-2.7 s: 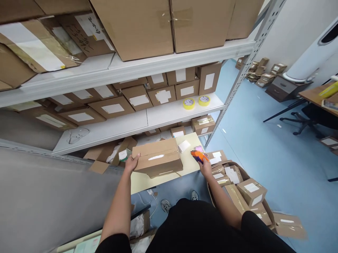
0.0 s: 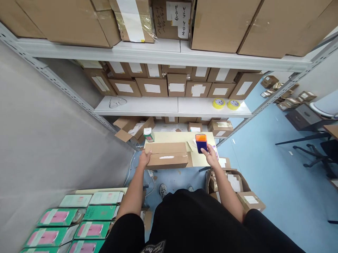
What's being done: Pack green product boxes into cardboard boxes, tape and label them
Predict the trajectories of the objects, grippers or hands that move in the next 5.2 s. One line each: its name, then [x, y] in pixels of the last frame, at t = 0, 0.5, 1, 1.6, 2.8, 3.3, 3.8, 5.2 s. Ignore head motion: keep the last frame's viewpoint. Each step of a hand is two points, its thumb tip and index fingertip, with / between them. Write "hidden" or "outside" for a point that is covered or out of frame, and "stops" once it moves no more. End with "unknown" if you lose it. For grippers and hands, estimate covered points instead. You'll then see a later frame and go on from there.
orange and blue tape dispenser: [201, 143] [178, 148] [176, 150] [171, 151] [157, 151] [157, 152] [157, 151] [203, 152]
left hand: [151, 151]/[147, 149] [154, 149]/[150, 147] [160, 149]/[156, 141] [156, 146]/[159, 145] [146, 152]/[149, 152] [146, 156]/[145, 150] [150, 161]/[151, 148] [155, 159]/[151, 146]
right hand: [201, 148]/[201, 146] [177, 152]/[177, 149] [175, 153]/[176, 150] [170, 155]/[172, 152] [152, 152]/[162, 150] [152, 152]/[162, 150] [152, 153]/[162, 149] [202, 151]/[209, 150]

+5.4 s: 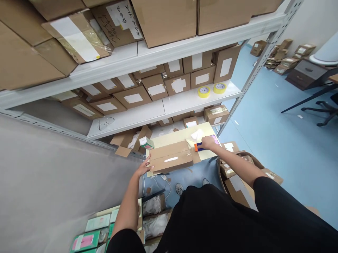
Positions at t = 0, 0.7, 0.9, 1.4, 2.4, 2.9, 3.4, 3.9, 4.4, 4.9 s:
long brown cardboard box: [171, 157] [171, 154] [171, 155] [170, 155] [167, 157] [162, 154] [167, 149] [168, 151] [168, 151] [169, 146]
orange and blue tape dispenser: [203, 146] [205, 148] [205, 147] [209, 149] stops
left hand: [155, 166]/[149, 154] [156, 165]/[149, 154] [156, 164]/[149, 154] [156, 165]/[149, 154] [155, 159]/[151, 155] [142, 150]/[142, 145] [152, 153]/[151, 146] [159, 161]/[157, 156] stops

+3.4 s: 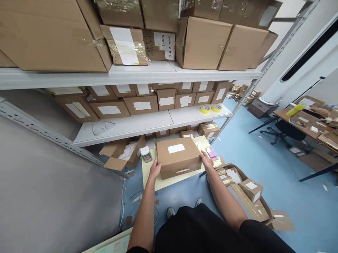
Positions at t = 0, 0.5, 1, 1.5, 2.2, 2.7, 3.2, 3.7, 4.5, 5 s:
long brown cardboard box: [178, 157] [176, 160] [177, 160] [178, 155] [184, 157] [184, 156] [184, 160] [183, 159] [189, 168] [187, 235]
left hand: [162, 162]/[159, 155] [164, 173]/[160, 168] [165, 174]/[158, 165] [167, 173]/[160, 165] [165, 172]/[158, 161] [172, 171]/[175, 165] [179, 180]/[177, 174] [177, 178]/[176, 174] [183, 198]/[183, 196] outside
right hand: [200, 155]/[199, 151] [193, 164]/[193, 160] [197, 162]/[198, 157] [196, 163]/[196, 157] [205, 156]/[208, 149] [202, 150]/[202, 146] [202, 161]/[203, 151] [199, 163]/[200, 149] [201, 160]/[198, 150] [191, 213]/[180, 199]

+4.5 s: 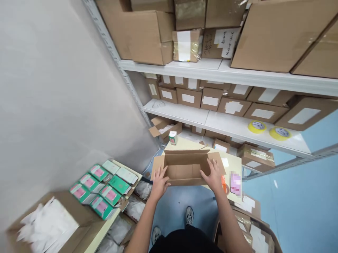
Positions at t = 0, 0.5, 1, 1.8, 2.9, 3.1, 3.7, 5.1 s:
long brown cardboard box: [187, 167] [148, 205] outside outside outside outside [115, 237] [191, 159]
handful of white paper strips: hidden hidden hidden [87, 210] [89, 216] [106, 227] [140, 214] [201, 165]
left hand: [168, 184]/[168, 183] [134, 239]/[134, 237] outside outside outside outside outside [174, 159]/[177, 150]
right hand: [202, 170]/[207, 160] [158, 194]/[159, 179] outside [44, 252]/[46, 231] outside outside [126, 233]/[120, 220] [175, 144]/[179, 137]

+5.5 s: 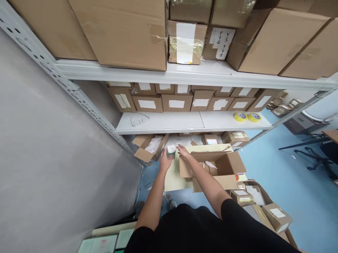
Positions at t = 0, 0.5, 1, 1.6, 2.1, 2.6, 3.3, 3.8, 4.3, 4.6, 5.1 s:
long brown cardboard box: [213, 169] [213, 169] [213, 169] [213, 169] [213, 169] [208, 164] [210, 166] [224, 190] outside outside outside
green and white product box: [171, 152] [170, 152] [164, 148] [185, 152] [208, 167] [202, 169] [202, 169] [211, 192] outside outside outside
left hand: [170, 156]/[167, 148] [171, 157]/[167, 147] [163, 152]/[160, 143] [176, 161]/[170, 148] [202, 168]/[199, 160] [200, 182]/[198, 174] [200, 180]/[199, 180] [213, 218]/[212, 219] outside outside outside
right hand: [175, 147]/[175, 144] [168, 149]/[167, 149] [169, 142]/[168, 143] [197, 149]/[194, 147] [223, 158]/[223, 155] [216, 157]/[213, 147] [209, 156]/[210, 157] [219, 170]/[214, 159] outside outside outside

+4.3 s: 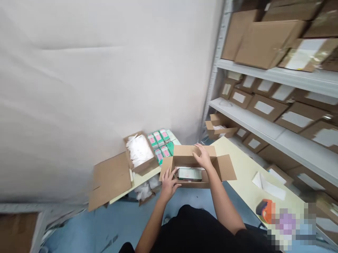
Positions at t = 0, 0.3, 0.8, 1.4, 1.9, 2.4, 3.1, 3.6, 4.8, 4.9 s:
long brown cardboard box: [193, 169] [158, 183] [137, 189] [141, 177] [138, 177] [141, 184] [195, 166] [245, 161] [242, 153] [242, 152]
green and white product box: [190, 174] [161, 189] [143, 195] [146, 183] [143, 183] [143, 192] [191, 173] [235, 167] [236, 154] [236, 154]
handful of white paper strips: hidden hidden hidden [140, 152] [133, 142] [147, 182] [193, 170] [241, 165] [242, 155] [242, 155]
left hand: [180, 185]/[179, 185] [149, 204]/[149, 205] [131, 210]/[132, 213] [134, 198]/[134, 199] [131, 197]/[132, 200] [135, 205]/[136, 206] [184, 184]/[183, 185] [225, 168]/[223, 169] [220, 153]/[226, 147] [217, 155]/[226, 148]
right hand: [193, 153]/[194, 145] [155, 164]/[153, 155] [135, 165]/[135, 157] [138, 156]/[138, 153] [133, 146]/[132, 144] [145, 184]/[145, 178] [206, 168]/[206, 158] [251, 172]/[256, 163] [266, 178]/[278, 185] [260, 172]/[274, 176]

